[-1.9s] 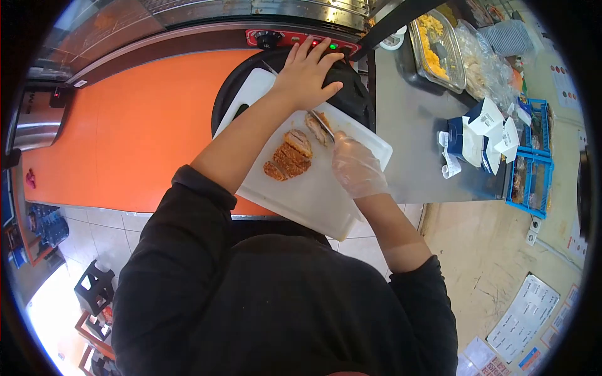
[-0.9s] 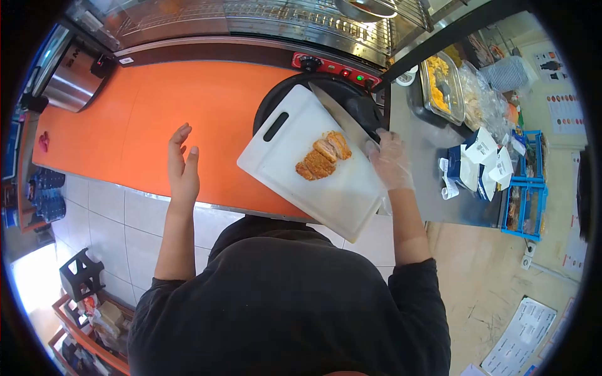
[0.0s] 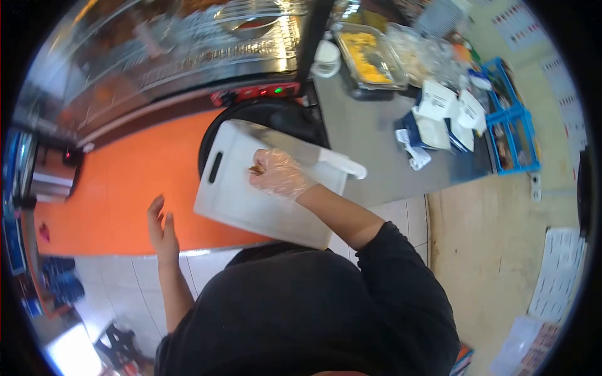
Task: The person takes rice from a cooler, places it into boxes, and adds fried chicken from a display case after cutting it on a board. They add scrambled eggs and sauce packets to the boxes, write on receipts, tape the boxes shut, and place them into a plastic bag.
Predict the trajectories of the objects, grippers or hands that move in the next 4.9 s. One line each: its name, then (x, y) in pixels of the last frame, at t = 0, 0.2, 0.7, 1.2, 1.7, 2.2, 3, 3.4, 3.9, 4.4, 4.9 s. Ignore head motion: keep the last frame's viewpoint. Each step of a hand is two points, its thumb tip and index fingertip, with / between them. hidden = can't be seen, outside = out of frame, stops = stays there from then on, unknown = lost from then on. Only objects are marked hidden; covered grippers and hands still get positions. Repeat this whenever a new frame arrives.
white-handled knife: (303, 151) (303, 151) (303, 151) (303, 151) (303, 151) (303, 151) (300, 150) (298, 149) (287, 165) (266, 180) (262, 173)
fried chicken piece: (260, 169) (351, 115) (431, 129) (427, 132) hidden hidden (431, 137) stops
fried chicken piece: hidden hidden hidden hidden hidden hidden (248, 124) (260, 182) stops
sliding glass display door: hidden hidden hidden hidden (94, 78) (94, 78) (104, 71) (163, 50) (205, 58) (213, 71) (213, 71)
left hand: (168, 214)/(161, 199) (171, 218)/(163, 203) (222, 228)/(215, 212) (232, 236)/(225, 220) (199, 240)/(192, 225) (138, 252)/(131, 243) (158, 39)/(150, 27) (231, 27)/(221, 5) (262, 81)/(258, 44) (258, 151)/(259, 123) (256, 139)/(256, 111)
right hand: (256, 171)/(262, 165) (337, 116)/(341, 119) (431, 118)/(428, 123) (434, 131)/(435, 131) (321, 8)/(316, 0) outside (249, 110)/(264, 96) (309, 163)/(308, 149) (300, 183)/(302, 169) (277, 194)/(280, 191) (273, 189)/(278, 187)

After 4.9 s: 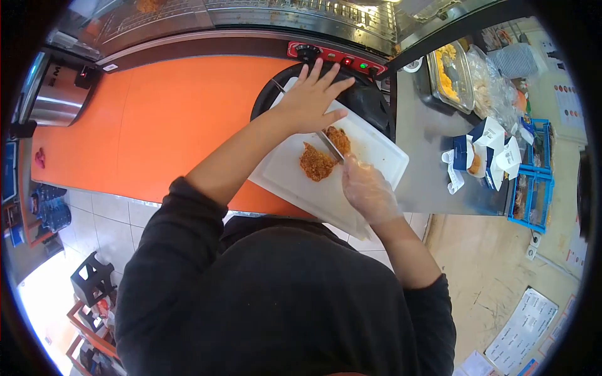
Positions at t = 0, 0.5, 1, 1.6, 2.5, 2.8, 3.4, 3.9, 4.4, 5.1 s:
white-handled knife: (331, 147) (322, 159) (314, 170) (340, 147) (344, 137) (363, 126) (362, 142) stops
fried chicken piece: (324, 155) (324, 155) (324, 155) (324, 155) (324, 155) (324, 155) (324, 155) (326, 149) (446, 220) (500, 175)
left hand: (343, 111)/(351, 81) (333, 126)/(339, 94) (328, 138)/(337, 108) (358, 114)/(368, 87) (360, 99)/(370, 73) (270, 80)/(255, 47) (185, 158)/(175, 137) (202, 148)/(198, 125) (355, 192)/(362, 164) (460, 169)/(456, 150)
right hand: (345, 170)/(349, 170) (332, 179)/(336, 178) (328, 188)/(333, 187) (348, 163)/(353, 162) (355, 155)/(359, 154) (376, 152)/(380, 153) (344, 156)/(358, 127) (316, 162)/(320, 152) (452, 215)/(451, 209) (506, 168)/(503, 167)

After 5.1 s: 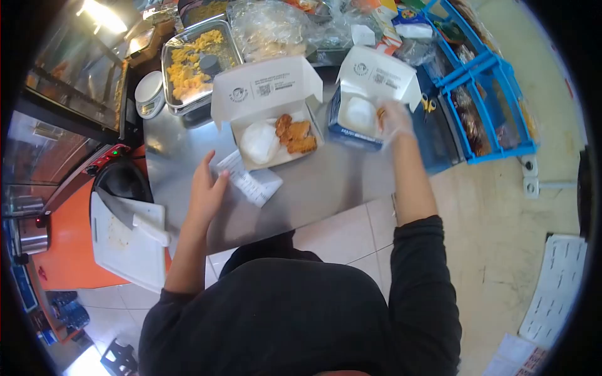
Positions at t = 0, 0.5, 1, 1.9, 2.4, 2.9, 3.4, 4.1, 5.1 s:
fried chicken piece: (382, 117) (356, 112) (362, 111) stops
blue and white takeout box: (276, 136) (287, 140) stops
blue and white takeout box: (365, 118) (355, 110) (357, 108) (350, 113) stops
bunch of paper receipts: (252, 180) (252, 180) (247, 175) (128, 132) (192, 71) (241, 59) (234, 65) (168, 57) (146, 142)
small paper slip: hidden hidden hidden hidden hidden hidden hidden (200, 41) (227, 145)
small metal scoop: (210, 64) (210, 64) (210, 64) (210, 64) (210, 64) (210, 64) (210, 64) (210, 64) (193, 80)
left hand: (227, 176)/(214, 156) (245, 151)/(238, 128) (232, 185)/(219, 184) (149, 132)/(148, 128) (209, 98)/(207, 82) (228, 95)/(227, 84) (220, 95)/(221, 92) (187, 73)/(174, 78) (148, 145)/(146, 137)
right hand: (380, 100)/(381, 102) (355, 115)/(352, 99) (366, 98)/(357, 96) (254, 65)/(254, 64) (255, 30)/(250, 29) (348, 56)/(339, 50) (347, 54)/(336, 49) (214, 68)/(212, 71) (194, 71)/(187, 71)

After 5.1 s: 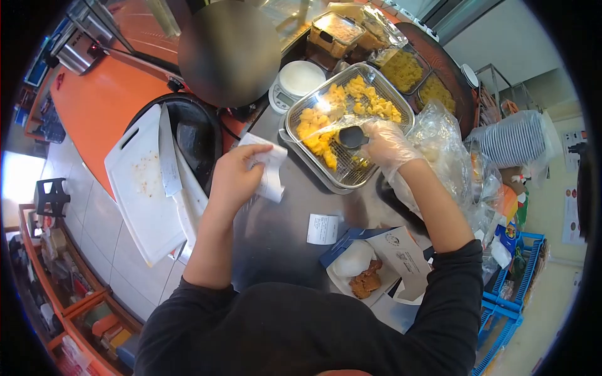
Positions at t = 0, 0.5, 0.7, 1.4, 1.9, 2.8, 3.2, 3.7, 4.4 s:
bunch of paper receipts: (266, 165) (321, 196) (321, 197) hidden hidden (307, 252) (321, 208) (325, 211) (306, 263)
small metal scoop: (353, 137) (333, 132) (337, 145) (410, 155) (356, 282) (399, 261) (340, 130) (335, 147) (439, 295)
portion of scrambled egg: hidden hidden hidden (405, 164) (345, 282) stops
portion of scrambled egg: hidden hidden hidden hidden hidden hidden hidden (323, 155) (439, 294)
left hand: (263, 165)/(267, 150) (322, 168)/(320, 177) (322, 167)/(319, 176) (328, 263)/(304, 262) (328, 274)/(311, 271) (326, 225)/(317, 233) (330, 172)/(323, 185) (331, 178)/(326, 185) (288, 259)/(305, 241)
right hand: (368, 144)/(361, 129) (345, 143)/(346, 134) (344, 159)/(345, 141) (413, 174)/(411, 149) (358, 296)/(360, 282) (386, 272)/(388, 246) (333, 143)/(340, 132) (328, 161)/(326, 137) (440, 308)/(452, 285)

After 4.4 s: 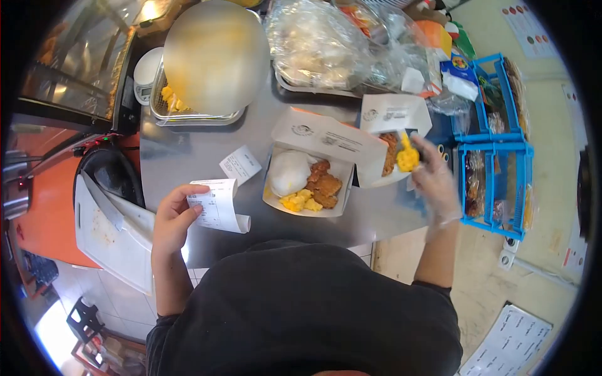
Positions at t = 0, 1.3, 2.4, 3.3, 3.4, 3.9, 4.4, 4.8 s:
bunch of paper receipts: (218, 205) (170, 220) (343, 130) (243, 220) (256, 221) (219, 248) (226, 244) (228, 257)
small metal scoop: (409, 158) (202, 80) stops
portion of scrambled egg: (407, 156) (380, 173) stops
steel bowl of red sauce packets: (362, 23) (362, 23) (362, 20) (444, 135) (447, 132) hidden hidden hidden
left hand: (199, 211)/(203, 186) (162, 236)/(149, 200) (323, 141)/(332, 106) (230, 211)/(228, 203) (244, 211)/(241, 204) (204, 245)/(204, 237) (213, 241)/(214, 233) (214, 255)/(214, 246)
right hand: (412, 170)/(410, 138) (273, 20)/(271, 10) (393, 48)/(392, 41) (443, 163)/(448, 158) (446, 154)/(451, 150) (372, 28)/(369, 20) (363, 38)/(357, 30) (383, 34)/(372, 23)

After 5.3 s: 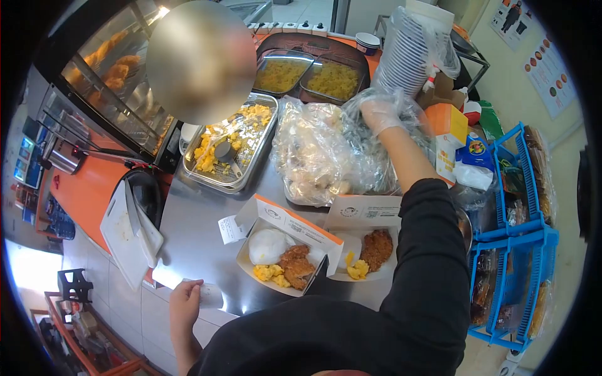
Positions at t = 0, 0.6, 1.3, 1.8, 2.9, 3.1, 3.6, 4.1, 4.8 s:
bunch of paper receipts: (205, 295) (209, 288) (214, 279) (172, 285) (211, 306) (208, 305) (207, 292) (214, 273) (204, 257)
green leaves: hidden (403, 184) (269, 254) stops
green leaves: hidden (428, 178) hidden hidden hidden hidden (364, 253) (359, 254) (357, 255)
left hand: (196, 287)/(199, 282) (237, 255)/(233, 253) (210, 289)/(200, 254) (170, 301)/(161, 245) (207, 320)/(204, 270) (197, 314)/(201, 265) (177, 281)/(194, 251) (180, 264)/(198, 241) (174, 250)/(184, 232)
right hand: (368, 110)/(367, 108) (412, 195)/(408, 187) (277, 277)/(280, 262) (222, 288)/(227, 281) (343, 256)/(349, 250) (353, 256)/(360, 250) (356, 256)/(357, 246) (355, 260)/(362, 251) (548, 203)/(552, 203)

